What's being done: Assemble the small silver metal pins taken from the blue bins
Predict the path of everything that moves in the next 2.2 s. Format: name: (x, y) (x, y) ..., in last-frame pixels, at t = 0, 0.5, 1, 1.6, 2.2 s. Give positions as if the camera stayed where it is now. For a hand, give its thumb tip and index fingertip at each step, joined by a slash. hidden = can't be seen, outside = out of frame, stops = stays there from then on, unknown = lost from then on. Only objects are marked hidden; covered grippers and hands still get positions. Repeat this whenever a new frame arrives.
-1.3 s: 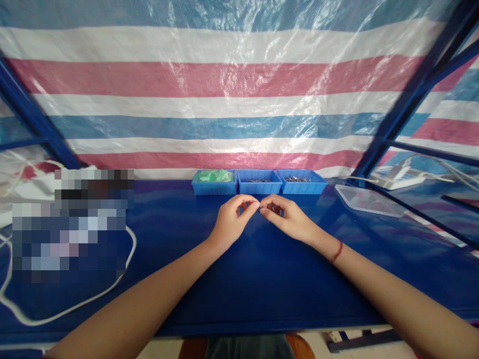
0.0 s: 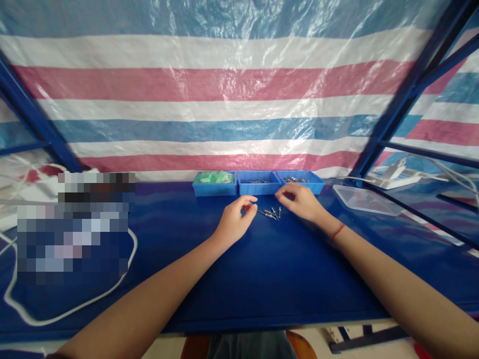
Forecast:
small silver metal pin: hidden (260, 212) (260, 204) (260, 202) (286, 179)
right hand: (277, 195)/(276, 198) (265, 212)/(264, 216) (259, 206)/(258, 212) (263, 203)/(264, 206) (292, 177)/(290, 183)

